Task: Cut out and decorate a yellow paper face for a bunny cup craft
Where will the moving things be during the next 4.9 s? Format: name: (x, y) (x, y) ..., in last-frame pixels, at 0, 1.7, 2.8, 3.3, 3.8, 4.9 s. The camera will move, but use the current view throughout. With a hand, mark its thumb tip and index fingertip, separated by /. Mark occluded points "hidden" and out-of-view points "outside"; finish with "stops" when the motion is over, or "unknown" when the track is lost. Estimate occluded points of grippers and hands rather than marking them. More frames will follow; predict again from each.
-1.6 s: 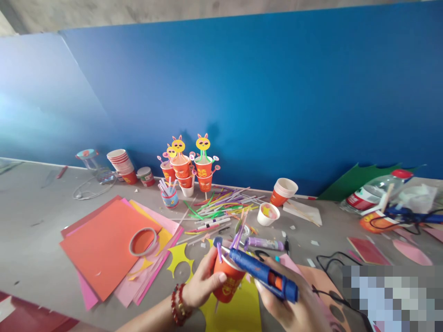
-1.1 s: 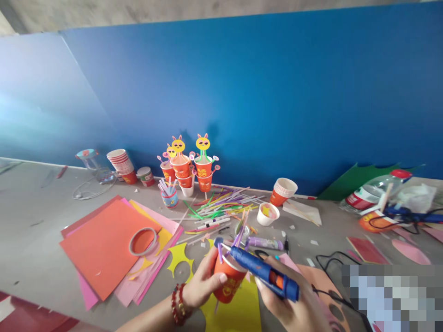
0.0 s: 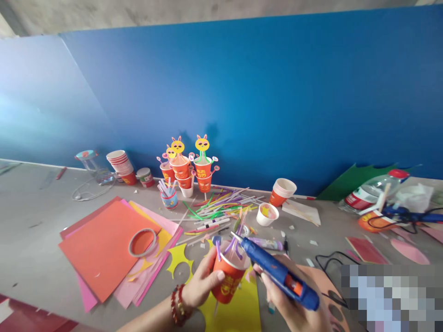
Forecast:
red paper cup with pink bunny face: (228, 275) (219, 265) (143, 219) (187, 238) (206, 249) (208, 249)
blue hot glue gun: (276, 270) (308, 224) (325, 238) stops
left hand: (221, 272)/(230, 247) (212, 252)/(227, 259) (147, 226)/(130, 210) (193, 252)/(174, 225) (213, 263)/(192, 231) (213, 265)/(192, 232)
right hand: (267, 278)/(264, 264) (315, 237)/(315, 221) unknown

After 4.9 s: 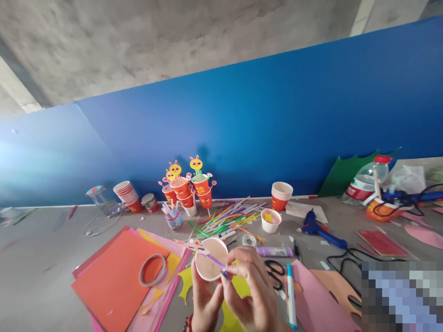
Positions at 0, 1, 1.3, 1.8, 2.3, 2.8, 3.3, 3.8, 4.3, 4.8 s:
red paper cup with pink bunny face: (211, 261) (216, 261) (219, 260) (219, 260) (218, 260) (218, 294) (194, 281) (205, 280) (206, 276) (210, 280)
left hand: (220, 279)/(198, 249) (224, 269)/(206, 250) (226, 270)/(206, 250) (228, 269)/(208, 250) (225, 269)/(207, 249) (200, 288)/(227, 282) (183, 269)/(214, 270) (193, 266)/(218, 269) (194, 262)/(218, 270) (195, 267)/(219, 281)
right hand: (234, 276)/(227, 276) (233, 245)/(232, 241) (233, 240)/(233, 241) (235, 240)/(235, 243) (237, 245)/(235, 238) (240, 246)/(234, 224) (239, 242)/(234, 239) (225, 249)/(221, 231) (244, 252)/(237, 238) (228, 247)/(230, 247)

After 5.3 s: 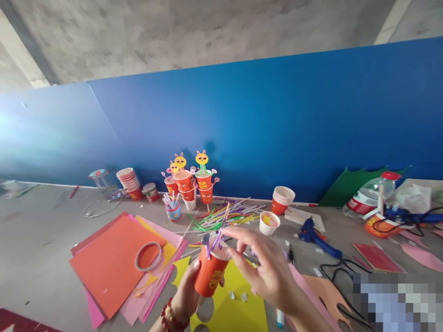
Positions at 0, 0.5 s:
right hand: (236, 249)/(227, 234) (239, 258)/(234, 252)

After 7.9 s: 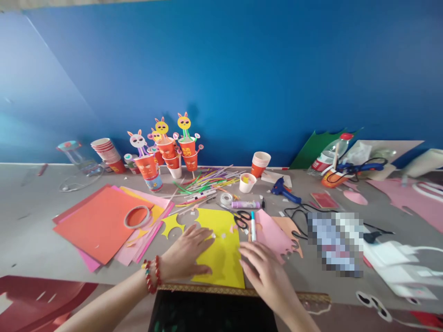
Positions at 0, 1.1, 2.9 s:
yellow paper sheet with circular cutouts: (215, 247) (216, 255) (95, 193)
left hand: (211, 272)/(217, 239) (216, 269)/(219, 250) (100, 245)/(122, 211)
right hand: (246, 258)/(238, 252) (257, 220)/(249, 214) (258, 222)/(252, 217)

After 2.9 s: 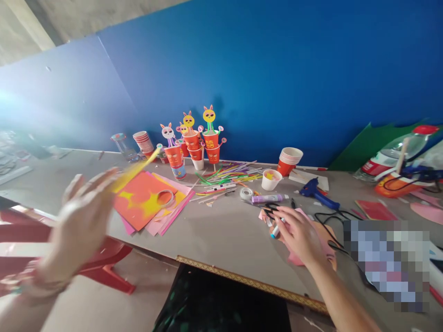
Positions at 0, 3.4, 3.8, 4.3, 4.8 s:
yellow paper sheet with circular cutouts: (135, 171) (226, 237) stops
left hand: (137, 207)/(153, 184) (244, 236)/(255, 221) (193, 199)/(199, 189) (217, 218)/(226, 205) (219, 216)/(227, 201)
right hand: (278, 220)/(273, 214) (224, 221)/(217, 200) (269, 221)/(262, 212) (298, 216)/(290, 215) (276, 211)/(268, 208)

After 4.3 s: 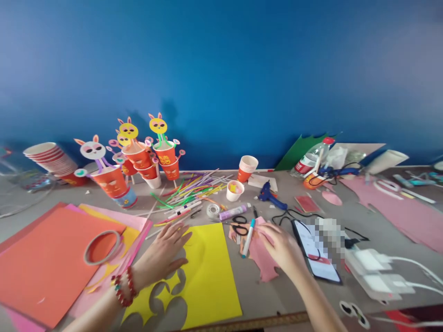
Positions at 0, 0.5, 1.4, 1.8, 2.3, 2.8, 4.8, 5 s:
yellow paper sheet with circular cutouts: (197, 275) (197, 275) (200, 210) (210, 205) (202, 213) (189, 188) (195, 266) (195, 266)
black-handled scissors: (238, 224) (238, 224) (257, 225) (250, 211) (273, 209) (223, 274) (254, 246) (260, 235)
left hand: (184, 255)/(194, 235) (186, 250)/(195, 229) (156, 212)/(156, 216) (175, 223)/(180, 217) (184, 234)/(191, 243) (186, 224)/(197, 229) unknown
right hand: (263, 232)/(256, 230) (244, 227)/(236, 225) (254, 220)/(251, 219) (240, 213)/(245, 209) (265, 211)/(273, 213) (220, 292)/(222, 288) (250, 252)/(250, 254) (254, 237)/(258, 235)

